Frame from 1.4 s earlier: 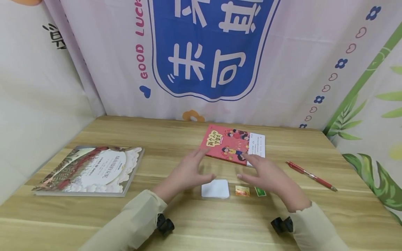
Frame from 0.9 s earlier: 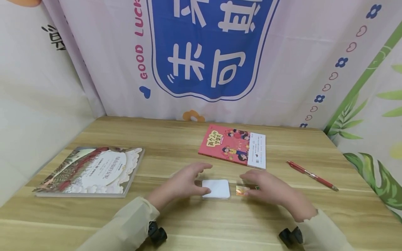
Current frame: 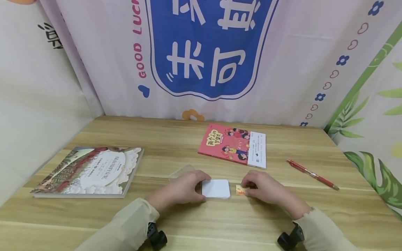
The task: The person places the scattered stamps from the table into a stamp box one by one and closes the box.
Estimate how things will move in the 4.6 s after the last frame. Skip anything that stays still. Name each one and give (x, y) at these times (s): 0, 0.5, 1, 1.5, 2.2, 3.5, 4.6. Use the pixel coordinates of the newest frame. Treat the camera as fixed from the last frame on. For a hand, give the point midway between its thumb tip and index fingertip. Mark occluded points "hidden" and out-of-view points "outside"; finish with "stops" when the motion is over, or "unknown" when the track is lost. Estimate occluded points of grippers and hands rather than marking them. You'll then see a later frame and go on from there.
orange stamp: (241, 190) (242, 190) (242, 190) (241, 187) (231, 186) (212, 189) (210, 190)
right hand: (237, 189) (238, 189) (237, 187) (238, 182) (229, 180) (210, 183) (212, 175)

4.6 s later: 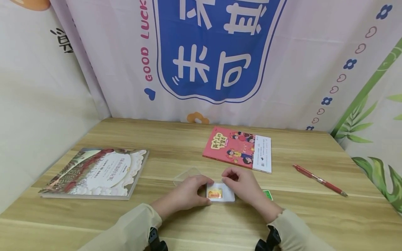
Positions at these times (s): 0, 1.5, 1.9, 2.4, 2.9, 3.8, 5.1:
green stamp: (268, 195) (267, 195) (267, 196) (267, 195) (268, 196) (260, 194) (236, 191)
right hand: (217, 178) (258, 190) (259, 191) (260, 190) (261, 189) (255, 188) (229, 184)

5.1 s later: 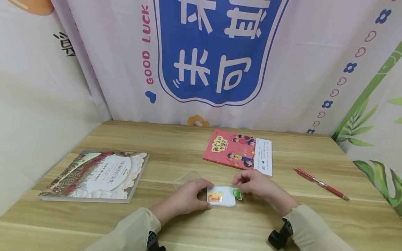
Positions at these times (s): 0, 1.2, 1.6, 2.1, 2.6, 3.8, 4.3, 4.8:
clear plastic box lid: (188, 180) (188, 180) (188, 180) (188, 180) (188, 180) (190, 182) (201, 182) (215, 186)
left hand: (208, 196) (208, 196) (207, 197) (192, 184) (181, 181) (181, 183) (189, 184) (200, 188)
right hand: (230, 187) (223, 187) (223, 187) (210, 168) (191, 174) (189, 178) (199, 178) (211, 183)

